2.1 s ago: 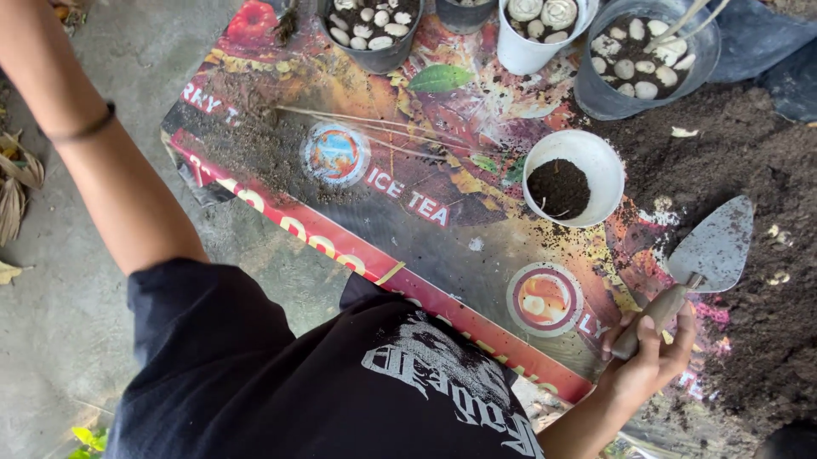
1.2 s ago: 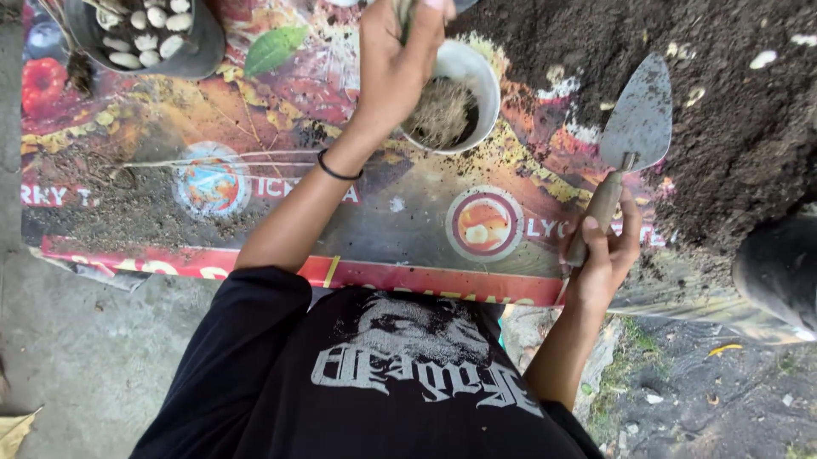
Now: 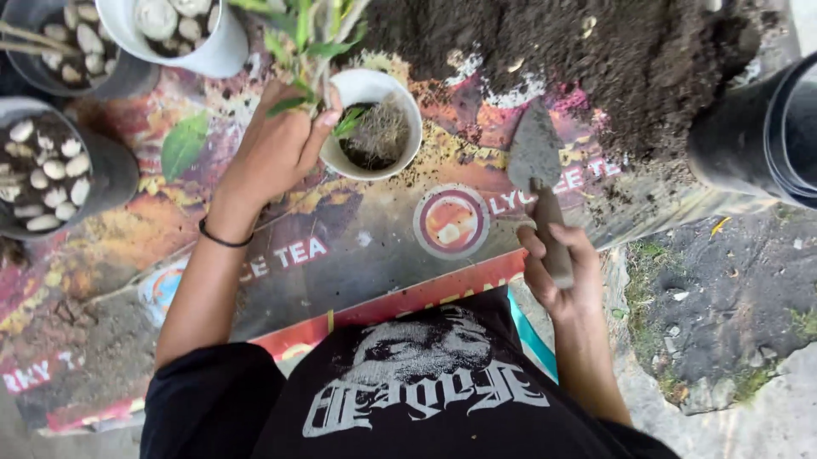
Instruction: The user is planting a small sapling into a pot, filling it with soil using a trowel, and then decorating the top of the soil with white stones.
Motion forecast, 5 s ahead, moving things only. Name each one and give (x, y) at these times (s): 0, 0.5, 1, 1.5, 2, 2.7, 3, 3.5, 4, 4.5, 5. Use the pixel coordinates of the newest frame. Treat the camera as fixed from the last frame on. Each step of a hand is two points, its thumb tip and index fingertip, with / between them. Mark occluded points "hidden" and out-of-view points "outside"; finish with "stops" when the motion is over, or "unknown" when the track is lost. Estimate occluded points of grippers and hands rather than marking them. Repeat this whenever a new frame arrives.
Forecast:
metal garden trowel with wooden handle: (540, 186) (528, 23) (647, 52) (603, 61) (601, 83) (488, 103) (407, 130) (495, 120) (534, 87) (545, 33) (568, 38)
leafy green sapling: (317, 57) (311, 41) (298, 30) (294, 34) (295, 38) (318, 53) (316, 57) (301, 66) (274, 40) (286, 31) (295, 29)
left hand: (338, 116)/(313, 127) (333, 108)/(324, 104) (326, 101)/(327, 91) (323, 98)/(326, 92) (324, 95)/(324, 86) (333, 99)/(326, 79) (330, 100)/(327, 79) (324, 98)/(323, 99) (318, 95)/(319, 96) (319, 101)/(319, 95) (326, 97)/(325, 92)
right hand: (563, 219)/(536, 203) (528, 26)/(513, 25) (622, 98)/(606, 77) (617, 68)/(590, 67) (607, 99)/(578, 91) (497, 157)/(476, 121) (412, 200)/(417, 147) (488, 193)/(483, 151) (550, 99)/(523, 85) (548, 36)/(538, 16) (575, 48)/(547, 39)

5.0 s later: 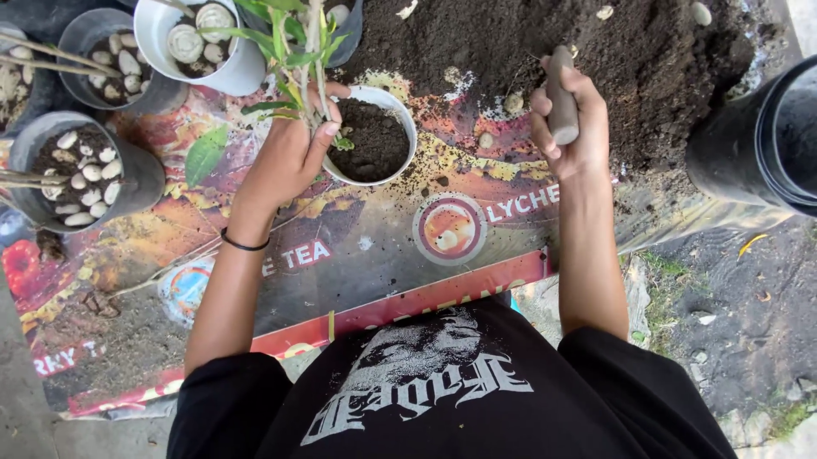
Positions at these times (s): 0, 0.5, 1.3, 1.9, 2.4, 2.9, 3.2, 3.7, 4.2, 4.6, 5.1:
metal garden trowel with wooden handle: (560, 64) (491, 107) (435, 160) (461, 181) (448, 169) (440, 168) (436, 175) (446, 178) (441, 193) (528, 168) (491, 176)
leafy green sapling: (306, 66) (331, 91) (321, 99) (300, 109) (330, 95) (387, 74) (409, 74) (345, 81) (329, 90) (304, 104) (340, 93)
left hand: (334, 125)/(334, 120) (339, 122)/(336, 92) (338, 125)/(340, 107) (342, 115)/(339, 94) (350, 74)/(353, 89) (371, 88)/(375, 86) (380, 90)/(385, 81) (358, 83)/(355, 65) (352, 83)/(359, 88) (307, 101)/(328, 86) (340, 143)/(298, 88)
right hand: (567, 73)/(542, 65) (488, 167)/(481, 122) (427, 216)/(439, 170) (477, 225)/(491, 199) (469, 215)/(480, 188) (463, 220)/(474, 190) (450, 219)/(464, 190) (463, 226)/(474, 197) (472, 240)/(482, 216) (516, 219)/(512, 219) (507, 201)/(484, 204)

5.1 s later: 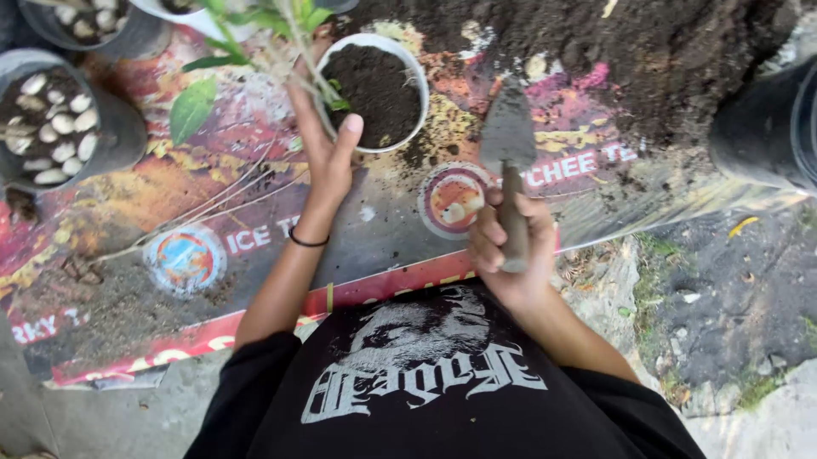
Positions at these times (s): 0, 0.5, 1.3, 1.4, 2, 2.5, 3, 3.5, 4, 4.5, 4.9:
metal garden trowel with wooden handle: (509, 166) (569, 23) (489, 127) (443, 135) (452, 152) (450, 148) (465, 140) (440, 174) (482, 169) (511, 104) (524, 74)
left hand: (350, 118)/(306, 52) (369, 101)/(346, 52) (342, 107)/(332, 40) (345, 111)/(341, 44) (337, 93)/(349, 45) (350, 92)/(346, 50) (346, 102)/(349, 61) (303, 118)/(346, 58) (331, 106)/(347, 55) (374, 95)/(346, 50) (378, 97)/(350, 53)
right hand: (523, 194)/(499, 196) (582, 16)/(554, 26) (479, 181)/(470, 176) (437, 198)/(440, 188) (460, 202)/(475, 163) (463, 191)/(465, 150) (479, 180)/(482, 143) (460, 210)/(460, 183) (495, 198)/(498, 166) (544, 100)/(506, 103) (533, 83)/(502, 82)

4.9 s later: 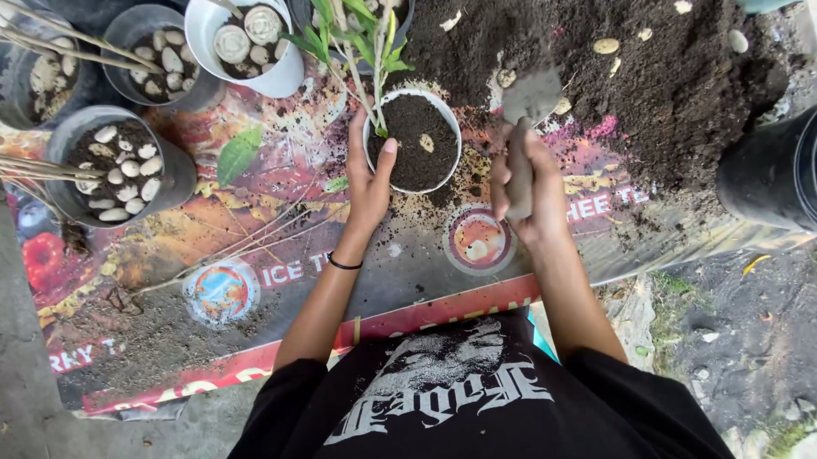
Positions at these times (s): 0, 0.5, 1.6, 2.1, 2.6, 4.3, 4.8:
metal garden trowel with wooden handle: (526, 122) (548, 133) (490, 184) (470, 189) (469, 224) (525, 184) (525, 184)
left hand: (392, 141)/(368, 102) (389, 144)/(365, 108) (370, 145)/(365, 110) (344, 152)/(365, 108) (332, 155)/(370, 109) (388, 150)/(356, 96) (394, 148)/(354, 99)
right hand: (535, 131)/(506, 129) (568, 160)/(529, 154) (488, 226)/(499, 187) (473, 232)/(482, 194) (471, 257)/(476, 228) (596, 180)/(590, 172) unknown

